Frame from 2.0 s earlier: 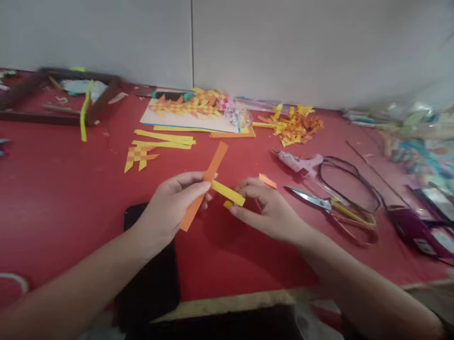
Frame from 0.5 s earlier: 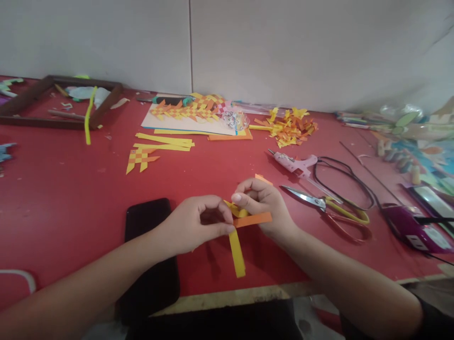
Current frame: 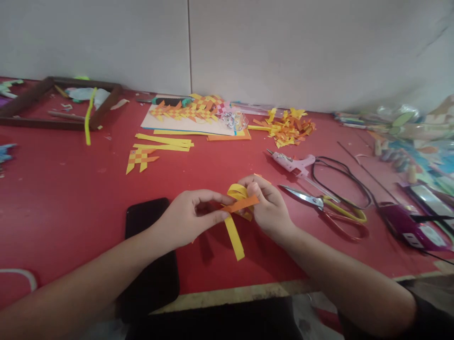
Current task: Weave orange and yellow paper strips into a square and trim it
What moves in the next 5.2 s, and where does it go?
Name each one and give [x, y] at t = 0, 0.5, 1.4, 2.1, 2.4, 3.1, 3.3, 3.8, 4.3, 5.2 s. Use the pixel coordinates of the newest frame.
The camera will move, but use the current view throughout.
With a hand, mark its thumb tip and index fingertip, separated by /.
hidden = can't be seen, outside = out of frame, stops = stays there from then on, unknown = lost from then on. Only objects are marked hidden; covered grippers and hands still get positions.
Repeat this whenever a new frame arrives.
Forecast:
orange and yellow paper strip weave: [233, 210] [230, 200] [226, 196] [228, 203] [229, 207] [231, 212] [233, 214] [234, 215] [235, 216] [232, 203]
left hand: [231, 214]/[235, 206] [229, 205]/[217, 183] [223, 196]/[209, 188] [222, 202]/[216, 177] [220, 202]/[217, 181] [223, 212]/[235, 213] [226, 216]/[234, 220] [224, 218]/[236, 226] [222, 219]/[241, 228] [217, 196]/[218, 186]
right hand: [249, 180]/[240, 194] [241, 199]/[236, 203] [229, 208]/[234, 191] [231, 200]/[225, 197] [233, 201]/[226, 200] [242, 213]/[234, 219] [242, 216]/[237, 222] [242, 220]/[238, 224] [241, 220]/[238, 227] [245, 207]/[240, 214]

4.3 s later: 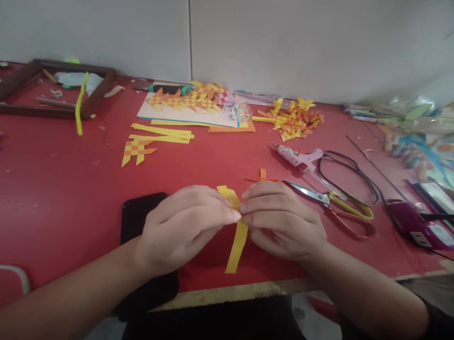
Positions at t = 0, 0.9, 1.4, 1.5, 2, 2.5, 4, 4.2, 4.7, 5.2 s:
orange and yellow paper strip weave: [239, 214] [236, 199] [232, 194] [232, 194] [231, 193] [234, 192] [228, 200] stops
left hand: [225, 217]/[246, 229] [219, 192]/[220, 181] [227, 197]/[217, 181] [226, 197]/[214, 184] [229, 197]/[216, 184] [215, 170]/[216, 170] [230, 214]/[217, 188] [228, 204]/[218, 190] stops
right hand: [246, 219]/[243, 227] [249, 205]/[244, 212] [244, 201]/[238, 206] [244, 204]/[238, 209] [236, 199]/[238, 201] [235, 194]/[241, 202] [227, 204]/[235, 212] stops

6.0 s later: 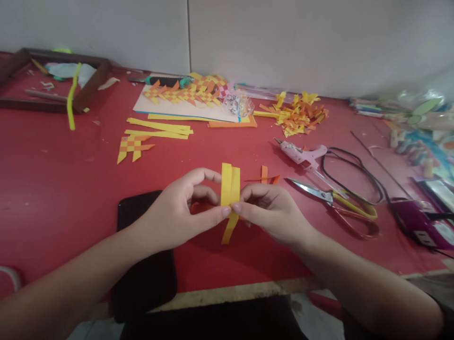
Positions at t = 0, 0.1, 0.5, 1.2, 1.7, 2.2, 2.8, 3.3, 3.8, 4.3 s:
orange and yellow paper strip weave: [231, 199] [229, 199] [229, 200] [227, 199] [227, 200] [227, 200] [223, 200] [231, 211] [230, 210] [227, 215]
left hand: [231, 207]/[221, 185] [230, 206]/[221, 185] [228, 208]/[219, 186] [228, 204]/[218, 184] [229, 207]/[219, 183] [231, 206]/[220, 181] [227, 199]/[222, 177] [229, 198]/[220, 181] [228, 186]/[223, 195] [227, 214]/[221, 203]
right hand: [226, 210]/[239, 213] [227, 208]/[239, 213] [227, 206]/[237, 213] [227, 208]/[237, 215] [227, 211]/[238, 217] [228, 208]/[237, 217] [245, 209]/[236, 207] [241, 210]/[236, 213] [235, 209]/[239, 207] [233, 217]/[235, 216]

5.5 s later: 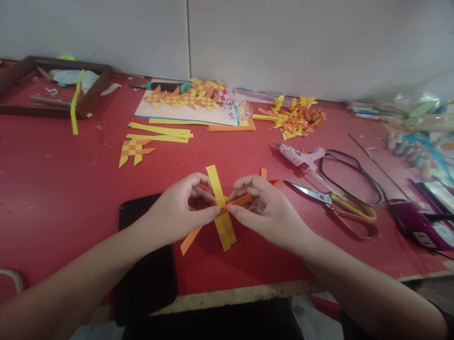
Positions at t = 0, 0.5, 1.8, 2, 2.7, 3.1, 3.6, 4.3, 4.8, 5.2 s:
left hand: [223, 208]/[209, 192] [216, 206]/[211, 191] [205, 201]/[209, 194] [201, 203]/[205, 206] [215, 226]/[212, 222] [209, 227]/[212, 224] [206, 223]/[212, 223] [208, 225]/[213, 222] [207, 223]/[213, 223] [208, 223]/[216, 220]
right hand: [229, 208]/[235, 192] [234, 201]/[233, 198] [224, 217]/[217, 215] [222, 215]/[217, 215] [228, 218]/[215, 212] [227, 227]/[219, 217] [230, 224]/[217, 217] [228, 225]/[217, 218] stops

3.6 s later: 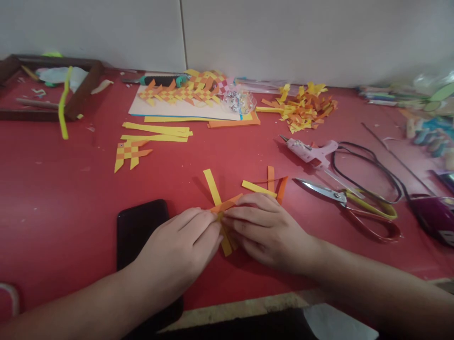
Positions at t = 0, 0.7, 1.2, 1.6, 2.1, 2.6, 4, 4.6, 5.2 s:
orange and yellow paper strip weave: [221, 212] [220, 213] [220, 212] [220, 212] [221, 211] [221, 211] [222, 213] [224, 221] [226, 223]
right hand: [237, 231]/[222, 223] [234, 232]/[223, 224] [234, 233]/[222, 224] [234, 233]/[224, 225] [234, 233]/[225, 228] [227, 199]/[219, 179] [222, 200]/[211, 173] [228, 208]/[207, 183] [235, 223]/[216, 221]

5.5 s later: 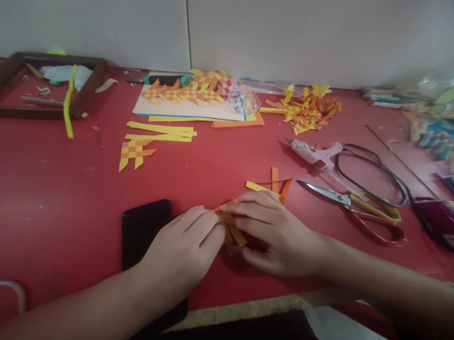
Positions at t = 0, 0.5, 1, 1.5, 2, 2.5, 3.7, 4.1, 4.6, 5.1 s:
left hand: [217, 233]/[221, 231] [214, 231]/[226, 221] [223, 234]/[223, 224] [213, 231]/[223, 225] [216, 233]/[219, 227] [216, 233]/[217, 231] [218, 231]/[221, 227] [218, 230]/[219, 230] [218, 229]/[223, 224] [216, 229]/[221, 226]
right hand: [240, 242]/[228, 230] [243, 233]/[233, 229] [241, 237]/[233, 232] [241, 230]/[231, 225] [239, 220]/[232, 220] [238, 220]/[227, 218] [237, 217]/[225, 214] [234, 218]/[226, 214] [225, 206]/[220, 199] [240, 216]/[246, 230]

